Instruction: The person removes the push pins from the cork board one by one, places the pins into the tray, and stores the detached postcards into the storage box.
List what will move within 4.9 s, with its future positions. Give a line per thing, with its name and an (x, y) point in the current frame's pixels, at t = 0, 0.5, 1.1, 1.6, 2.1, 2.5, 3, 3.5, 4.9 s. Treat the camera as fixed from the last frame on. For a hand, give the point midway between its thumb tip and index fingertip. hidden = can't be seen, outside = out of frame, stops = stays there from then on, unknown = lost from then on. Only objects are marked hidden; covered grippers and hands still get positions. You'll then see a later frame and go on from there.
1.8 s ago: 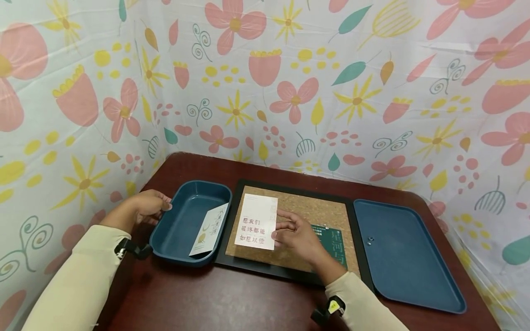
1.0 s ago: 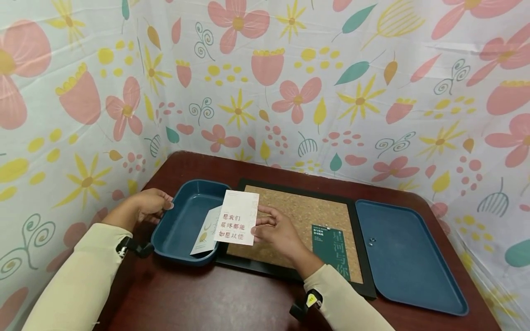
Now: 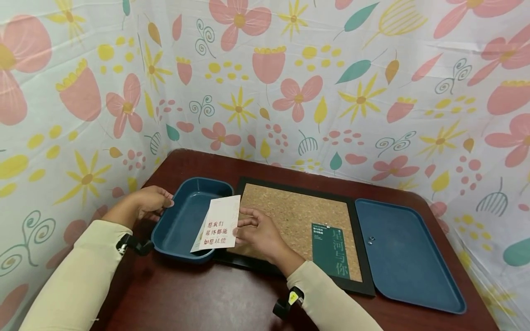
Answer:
white postcard with red Chinese writing: (220, 222) (203, 229) stops
left hand: (182, 203) (182, 204) (182, 203) (184, 202) (182, 199) (189, 191) (224, 193) (258, 219) (295, 268)
right hand: (244, 222) (247, 223) (258, 223) (266, 223) (277, 222) (284, 221) (294, 221) (306, 221) (327, 223)

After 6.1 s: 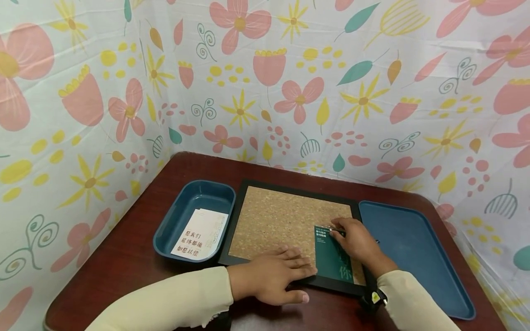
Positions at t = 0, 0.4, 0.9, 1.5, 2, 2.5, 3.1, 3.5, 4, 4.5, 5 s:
small metal push pin: (331, 229) (331, 229) (331, 229) (331, 229) (330, 229) (330, 228) (332, 228) (331, 227) (339, 226) (346, 226) (354, 226)
right hand: (340, 226) (340, 226) (340, 226) (338, 229) (339, 229) (340, 228) (343, 230) (340, 227) (347, 225) (355, 225) (363, 227)

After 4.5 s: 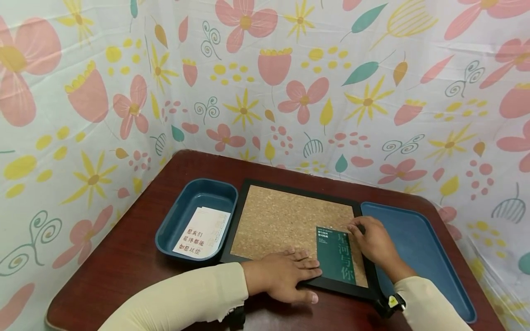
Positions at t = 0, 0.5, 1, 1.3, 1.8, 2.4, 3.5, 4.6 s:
small metal push pin: (349, 227) (356, 227) (365, 229) (371, 231) (379, 233) (378, 243) stops
right hand: (357, 226) (365, 228) (374, 229) (380, 232) (387, 234) (387, 234) (363, 254) (358, 248)

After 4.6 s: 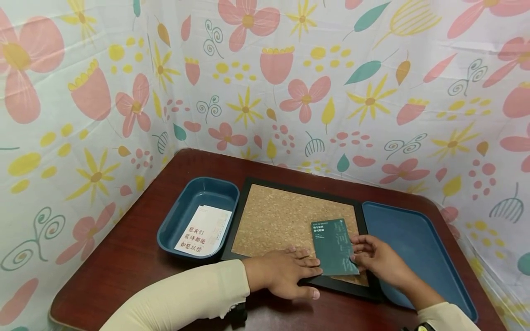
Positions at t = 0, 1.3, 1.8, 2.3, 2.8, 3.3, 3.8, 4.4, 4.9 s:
dark green postcard: (334, 247) (330, 243) (330, 242) (328, 243) (325, 242) (321, 239) (310, 238) (300, 237) (292, 234)
left hand: (329, 282) (270, 217) (214, 192) (183, 193) (184, 203) stops
right hand: (359, 247) (355, 245) (356, 244) (354, 244) (350, 244) (345, 242) (336, 241) (325, 239) (317, 238)

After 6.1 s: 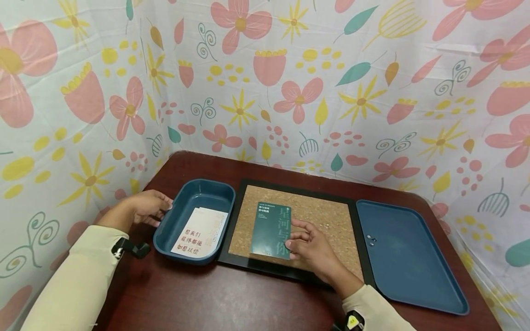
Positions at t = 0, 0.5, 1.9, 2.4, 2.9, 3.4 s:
dark green postcard: (272, 230) (261, 227) (236, 227) (229, 227) (219, 227) (212, 227)
right hand: (296, 232) (287, 229) (262, 228) (254, 227) (245, 228) (238, 227)

